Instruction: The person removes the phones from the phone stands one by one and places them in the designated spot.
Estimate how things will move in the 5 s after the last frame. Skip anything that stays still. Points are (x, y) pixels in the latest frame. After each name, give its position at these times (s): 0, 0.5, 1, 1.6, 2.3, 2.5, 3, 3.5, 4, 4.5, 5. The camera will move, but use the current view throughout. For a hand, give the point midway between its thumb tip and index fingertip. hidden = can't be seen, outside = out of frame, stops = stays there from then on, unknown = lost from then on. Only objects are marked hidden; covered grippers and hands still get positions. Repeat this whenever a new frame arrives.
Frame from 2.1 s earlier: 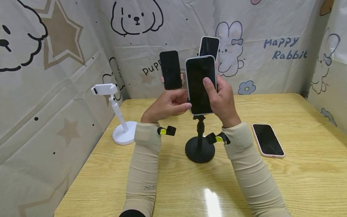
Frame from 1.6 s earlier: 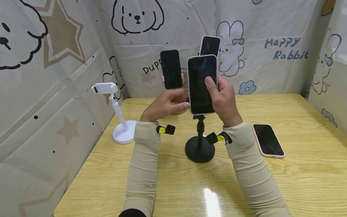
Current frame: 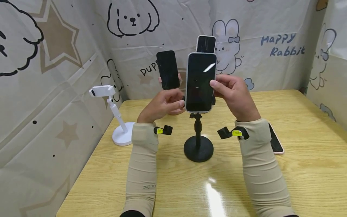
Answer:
phone in light blue case: (201, 82) (199, 83) (197, 84) (187, 88) (205, 80) (211, 79) (219, 77) (229, 77) (233, 86) (237, 98) (241, 108)
black phone stand: (198, 128) (198, 129) (198, 129) (198, 130) (196, 127) (193, 124) (185, 121) stops
left hand: (179, 103) (180, 103) (180, 104) (181, 101) (183, 100) (180, 98) (172, 95) stops
right hand: (204, 85) (203, 84) (200, 84) (193, 88) (210, 80) (216, 78) (224, 76) (232, 77) (233, 85) (237, 96) (240, 105)

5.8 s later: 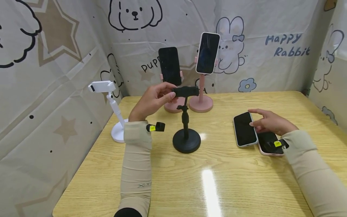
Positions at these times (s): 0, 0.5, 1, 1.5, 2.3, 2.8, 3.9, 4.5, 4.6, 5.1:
phone in light blue case: (245, 129) (245, 133) (242, 134) (241, 137) stops
black phone stand: (185, 120) (185, 119) (185, 119) (184, 119) (184, 119) (185, 119) (185, 119) (182, 117) (180, 114) (161, 105)
left hand: (172, 93) (172, 93) (172, 93) (173, 93) (172, 93) (173, 93) (182, 106) (179, 107) (176, 104) (158, 94)
right hand: (242, 117) (243, 124) (244, 129) (246, 130) (246, 130) (247, 130) (241, 128) stops

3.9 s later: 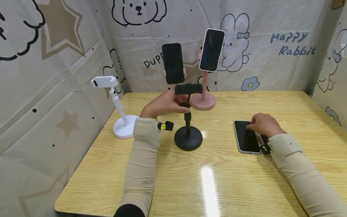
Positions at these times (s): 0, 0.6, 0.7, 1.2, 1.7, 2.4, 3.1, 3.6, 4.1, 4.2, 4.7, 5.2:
black phone stand: (188, 117) (185, 115) (184, 112) (164, 102) (153, 104) (148, 105) stops
left hand: (185, 104) (182, 104) (179, 101) (161, 91) (149, 94) (145, 97) (145, 94) (130, 78) (137, 68) (145, 67) (177, 69) (164, 72)
right hand: (243, 127) (244, 127) (244, 126) (244, 126) (244, 126) (244, 126) (244, 126) (243, 124) (234, 108) (230, 104) (206, 81) (192, 71)

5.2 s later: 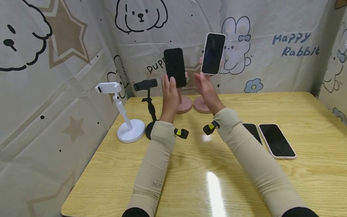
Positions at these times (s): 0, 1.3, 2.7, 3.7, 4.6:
black phone: (175, 68) (176, 69) (187, 80) (199, 87) (205, 92)
short pink phone stand: (180, 95) (180, 97) (184, 109) (192, 115) (207, 123)
left hand: (166, 77) (164, 78) (175, 89) (185, 96) (189, 102)
right hand: (193, 75) (185, 72) (199, 84) (204, 95) (208, 103)

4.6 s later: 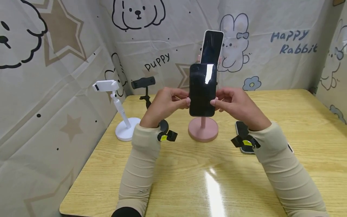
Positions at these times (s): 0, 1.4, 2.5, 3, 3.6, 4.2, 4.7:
left hand: (187, 100) (186, 108) stops
right hand: (206, 101) (208, 108) (200, 90) (198, 89) (198, 90) (199, 92) (206, 95)

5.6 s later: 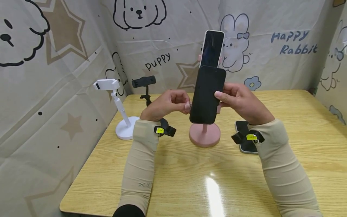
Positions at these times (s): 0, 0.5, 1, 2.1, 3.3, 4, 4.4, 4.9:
black phone: (208, 95) (207, 95) (205, 94) (201, 97) (212, 93) (220, 89) (233, 86) (230, 97)
short pink phone stand: (205, 127) (205, 127) (205, 127) (204, 129) (203, 126) (202, 123) (197, 120) (190, 116)
left hand: (184, 107) (186, 105) (186, 104) (186, 105) (187, 106) (184, 104) (179, 102) (172, 99)
right hand: (207, 95) (205, 92) (204, 92) (201, 93) (212, 89) (220, 88) (230, 84) (229, 93)

